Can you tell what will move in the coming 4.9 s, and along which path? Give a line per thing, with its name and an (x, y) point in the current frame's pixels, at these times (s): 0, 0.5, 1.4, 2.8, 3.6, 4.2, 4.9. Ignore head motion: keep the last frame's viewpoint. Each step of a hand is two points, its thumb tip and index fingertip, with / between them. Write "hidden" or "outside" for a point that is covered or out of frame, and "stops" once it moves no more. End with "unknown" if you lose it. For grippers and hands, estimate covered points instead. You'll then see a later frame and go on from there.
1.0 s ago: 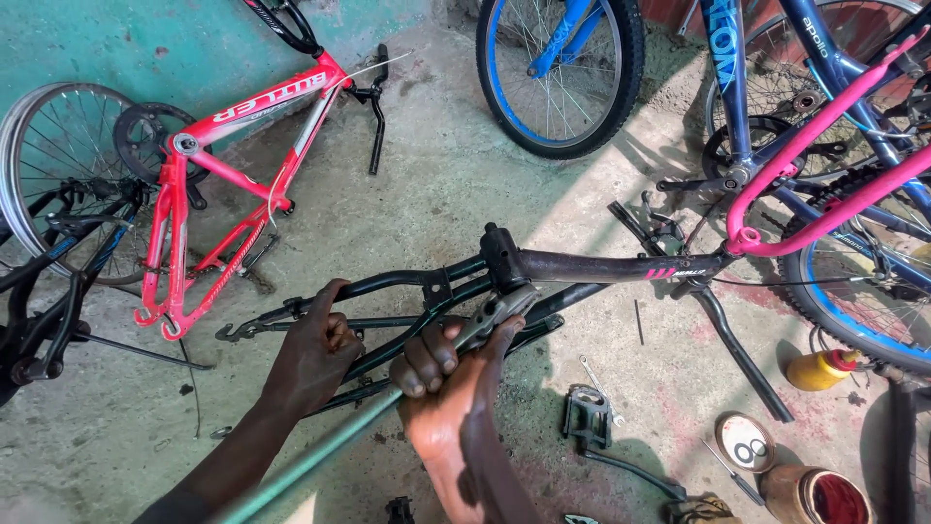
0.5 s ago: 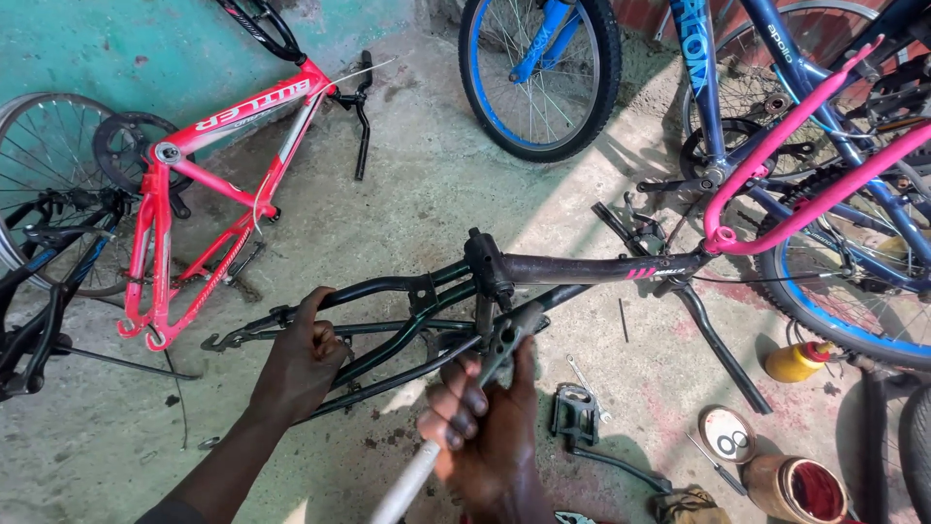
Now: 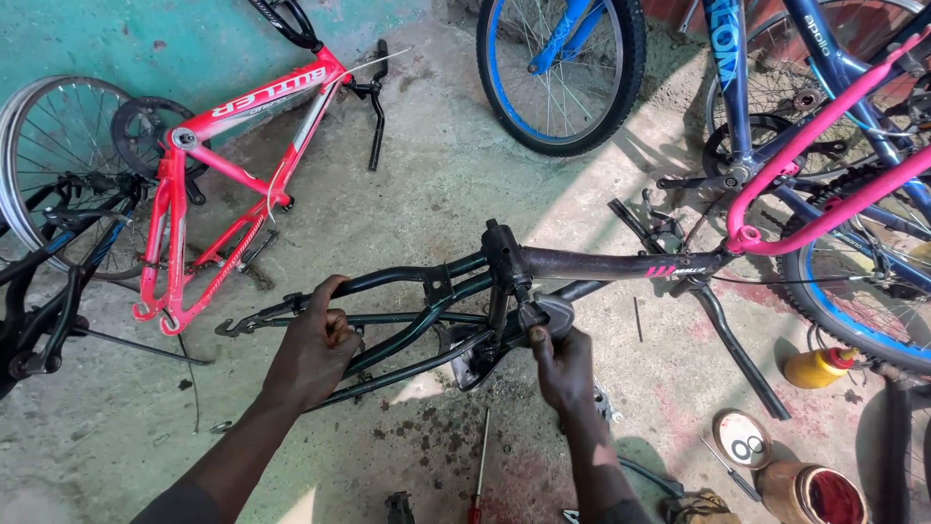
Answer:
long-handled metal pipe wrench: (556, 332) (570, 306) (404, 397) (574, 320) (491, 353) (332, 342) (529, 359)
left hand: (346, 334)/(346, 277) (345, 335)/(345, 275) (359, 343)/(354, 279) (351, 336)/(348, 277) (351, 336)/(347, 274) (356, 341)/(351, 281) (329, 333)/(312, 286)
right hand: (534, 327)/(531, 356) (534, 308)/(545, 313) (534, 320)/(463, 342) (540, 316)/(555, 326) (526, 306)/(483, 332) (526, 321)/(517, 312) (529, 341)/(509, 371)

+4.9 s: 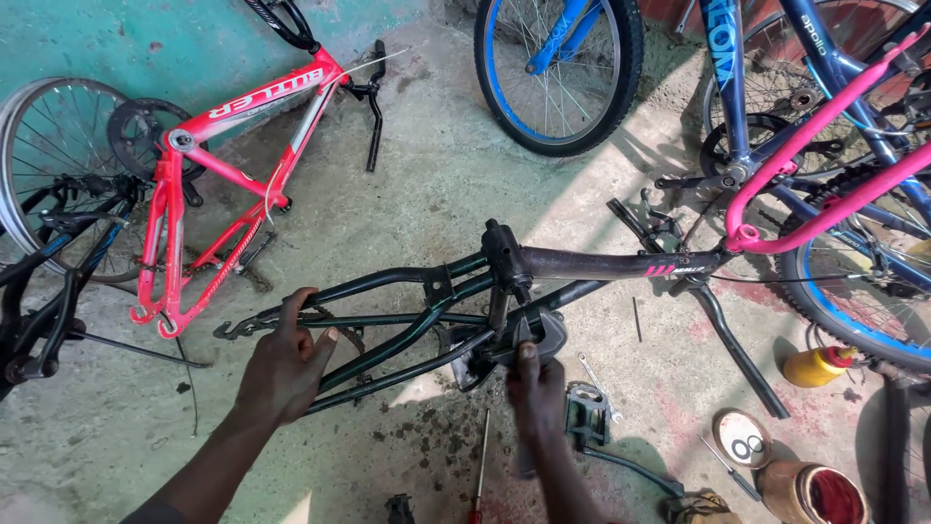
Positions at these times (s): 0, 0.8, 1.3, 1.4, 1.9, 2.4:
long-handled metal pipe wrench: (529, 364) (558, 307) (455, 380) (434, 386) (336, 384) (421, 403)
left hand: (328, 338)/(312, 290) (325, 339)/(315, 290) (325, 353)/(319, 289) (327, 355)/(319, 288) (330, 362)/(324, 294) (325, 363)/(324, 299)
right hand: (529, 346)/(509, 376) (532, 312)/(531, 320) (520, 319)/(463, 359) (520, 321)/(461, 360) (524, 312)/(481, 323) (514, 351)/(464, 368)

